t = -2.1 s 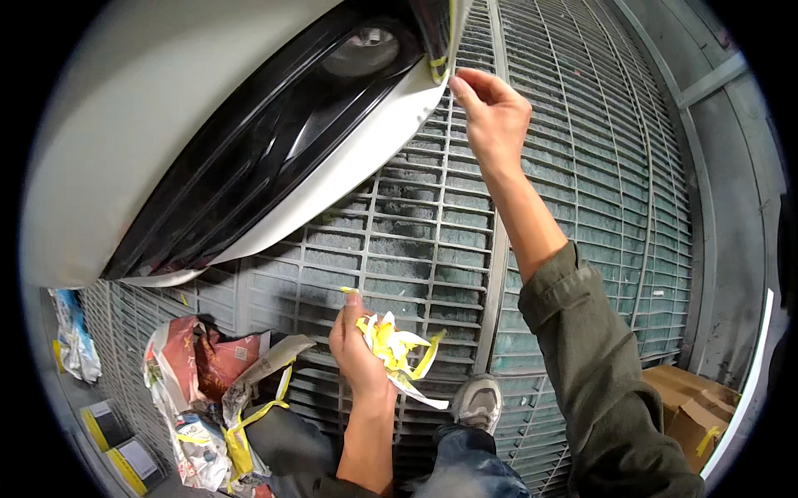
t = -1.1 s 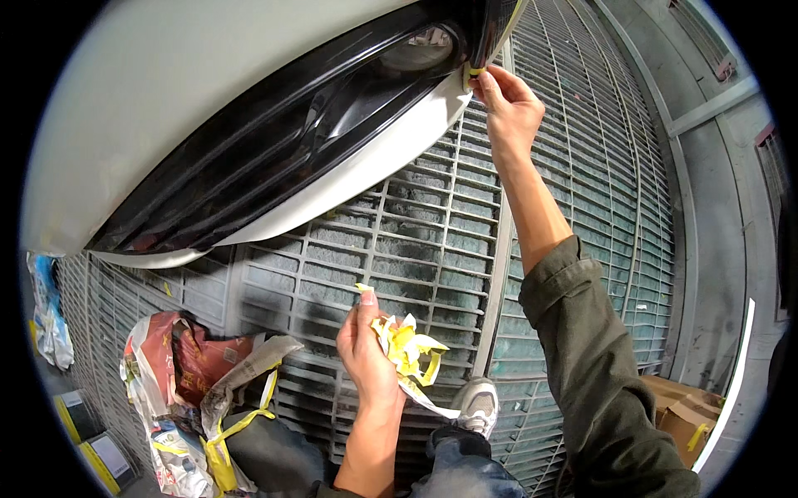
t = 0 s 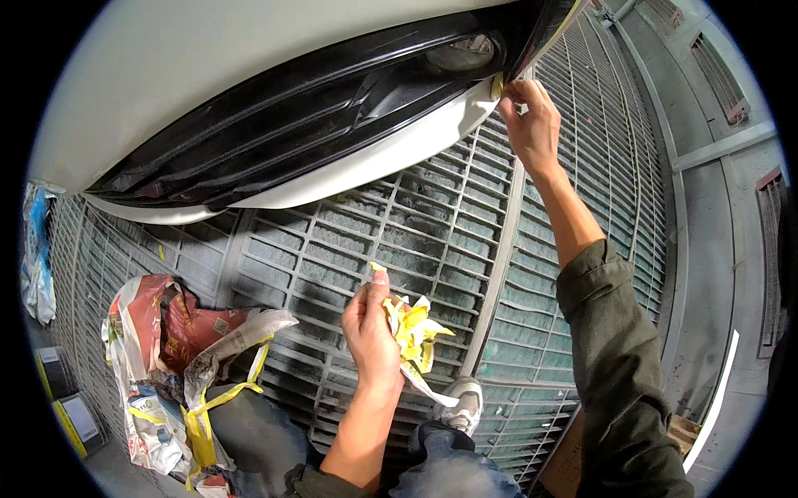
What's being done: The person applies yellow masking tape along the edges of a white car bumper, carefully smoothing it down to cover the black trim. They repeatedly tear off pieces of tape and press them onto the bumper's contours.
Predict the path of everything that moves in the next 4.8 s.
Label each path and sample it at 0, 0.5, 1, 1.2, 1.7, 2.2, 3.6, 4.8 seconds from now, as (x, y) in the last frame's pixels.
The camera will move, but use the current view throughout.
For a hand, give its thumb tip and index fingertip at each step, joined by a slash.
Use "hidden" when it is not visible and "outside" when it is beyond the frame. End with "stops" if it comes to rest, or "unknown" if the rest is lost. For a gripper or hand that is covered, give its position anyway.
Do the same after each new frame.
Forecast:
crumpled wad of yellow masking tape: (413, 331) (404, 326) (401, 327) (401, 326) (403, 326) (394, 324) (410, 321) (407, 319)
left hand: (377, 274)/(388, 300) (365, 270)/(380, 295) (362, 273)/(376, 296) (358, 270)/(374, 295) (363, 270)/(376, 292) (348, 266)/(362, 288) (371, 266)/(381, 292) (368, 268)/(381, 293)
right hand: (503, 97)/(510, 86) (506, 90)/(507, 85) (508, 91)/(509, 86) (509, 90)/(507, 84) (500, 85)/(499, 84) (508, 101)/(507, 98) (500, 106)/(523, 112) (504, 143)/(507, 147)

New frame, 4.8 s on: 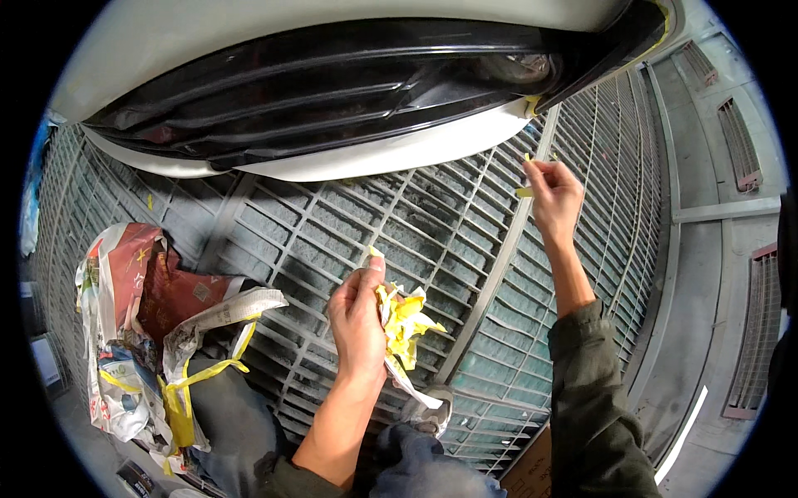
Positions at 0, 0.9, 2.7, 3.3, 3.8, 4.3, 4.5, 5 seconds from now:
crumpled wad of yellow masking tape: (404, 321) (559, 306) (433, 313) (616, 332) (634, 398) (628, 401) stops
left hand: (372, 260)/(381, 289) (542, 202)/(533, 192) (415, 275)/(429, 285) (642, 329)/(622, 223) (679, 54)/(664, 45) (689, 26)/(697, 36) (689, 25)/(699, 33) (694, 30)/(698, 29)
right hand: (529, 161)/(530, 165) (576, 283)/(568, 285) (454, 331)/(455, 317) (638, 280)/(621, 278) (667, 352)/(652, 366) (658, 353)/(644, 362) (652, 351)/(637, 359) (658, 354)/(644, 361)

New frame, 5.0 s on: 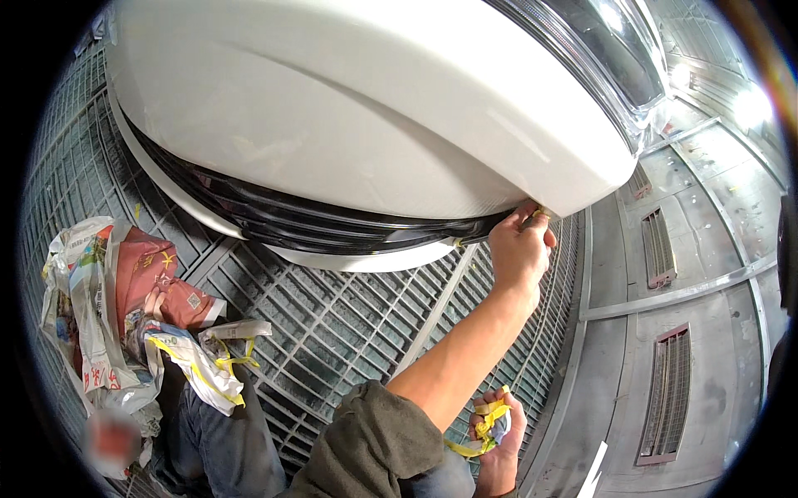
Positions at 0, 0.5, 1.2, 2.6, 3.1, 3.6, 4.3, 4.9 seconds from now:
crumpled wad of yellow masking tape: (491, 422) (490, 423) (503, 396) (507, 400) (500, 402) (489, 407) (484, 409) (479, 412)
left hand: (545, 216)/(551, 213) (544, 215)/(547, 213) (540, 327)/(530, 332) (536, 205)/(539, 212) (533, 204)/(534, 211) stops
right hand: (511, 395)/(500, 399) (509, 396)/(499, 399) (524, 368)/(518, 350) (531, 372)/(522, 374) (521, 376)/(512, 379) (509, 378)/(501, 381) (502, 380)/(493, 385) (497, 383)/(489, 387)

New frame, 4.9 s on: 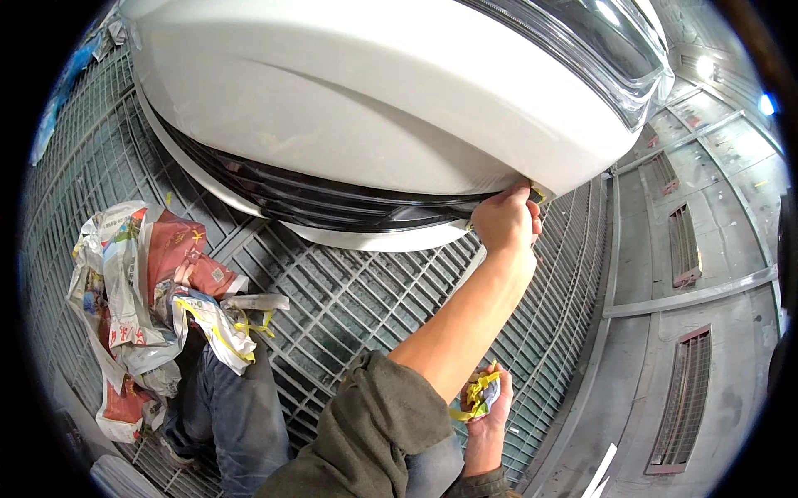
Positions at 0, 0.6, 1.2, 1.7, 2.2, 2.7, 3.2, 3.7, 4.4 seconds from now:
crumpled wad of yellow masking tape: (480, 395) (474, 396) (471, 399) (459, 394) (483, 324) (470, 333) (450, 367) (448, 376) (449, 361)
long strip of yellow masking tape: (537, 192) (542, 194) (539, 193) (532, 196) (495, 245) (469, 262) (457, 288) (439, 300) (424, 285)
left hand: (525, 184)/(532, 193) (529, 182)/(531, 189) (527, 188)/(529, 194) (522, 199)/(532, 206) (489, 298)/(484, 300) (460, 327)/(456, 328) (467, 280)/(463, 287) (452, 292)/(452, 297) (437, 275)/(439, 281)
right hand: (500, 367)/(492, 369) (491, 367)/(481, 371) (493, 366)/(483, 372) (479, 370)/(470, 372) (502, 300)/(494, 288) (467, 318)/(468, 324) (446, 356)/(450, 363) (442, 366)/(445, 372) (441, 352)/(445, 344)

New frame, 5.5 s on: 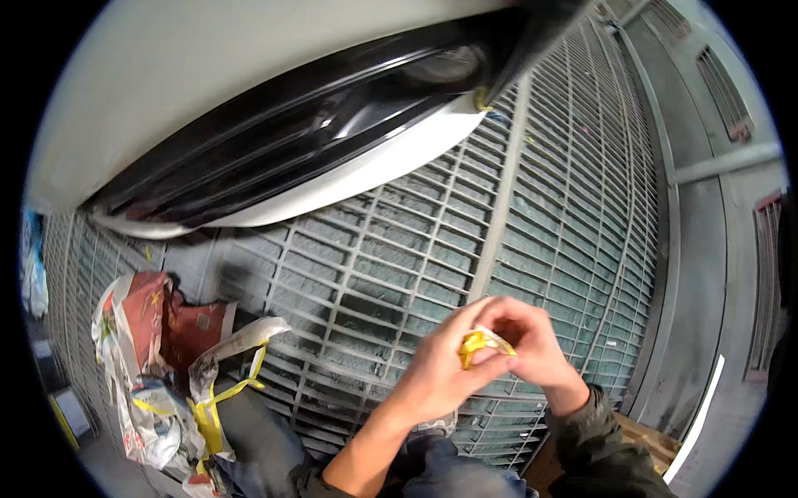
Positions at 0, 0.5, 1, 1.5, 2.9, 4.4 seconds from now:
crumpled wad of yellow masking tape: (483, 345) (435, 343) (425, 336) (424, 333) (418, 307) (496, 286)
left hand: (509, 362)/(494, 298) (452, 337)/(452, 323) (441, 328)/(439, 316) (441, 325)/(438, 312) (416, 284)/(420, 276) (479, 263)/(490, 251)
right hand: (477, 359)/(480, 329) (507, 137)/(504, 131) (488, 109)/(484, 116) (494, 122)/(501, 116) (442, 321)/(437, 301) (485, 275)/(479, 269)

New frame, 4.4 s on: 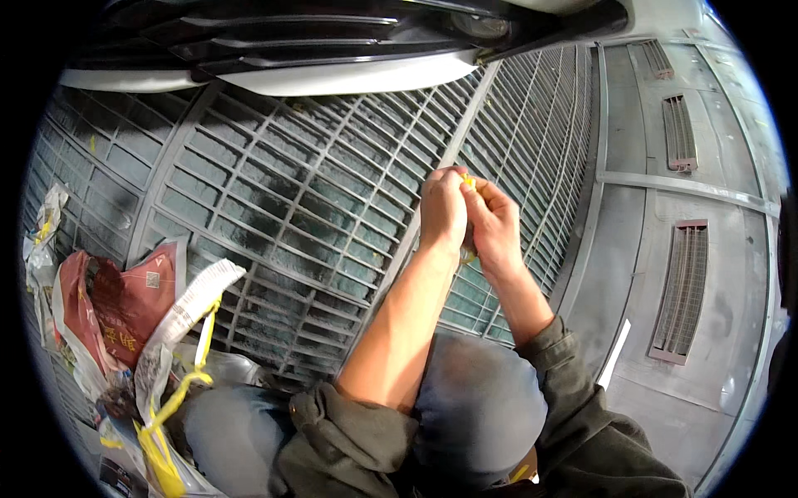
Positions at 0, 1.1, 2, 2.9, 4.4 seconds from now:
crumpled wad of yellow masking tape: (468, 199) (486, 188) (478, 217) (472, 226) hidden
left hand: (457, 176)/(464, 171) (487, 119)/(480, 113) (492, 69)/(482, 64) (481, 62)/(482, 63) (500, 70)/(493, 68)
right hand: (464, 186)/(454, 183) (495, 163)/(488, 164) (482, 191)/(475, 195) (471, 207)/(464, 209) (466, 206)/(456, 204)

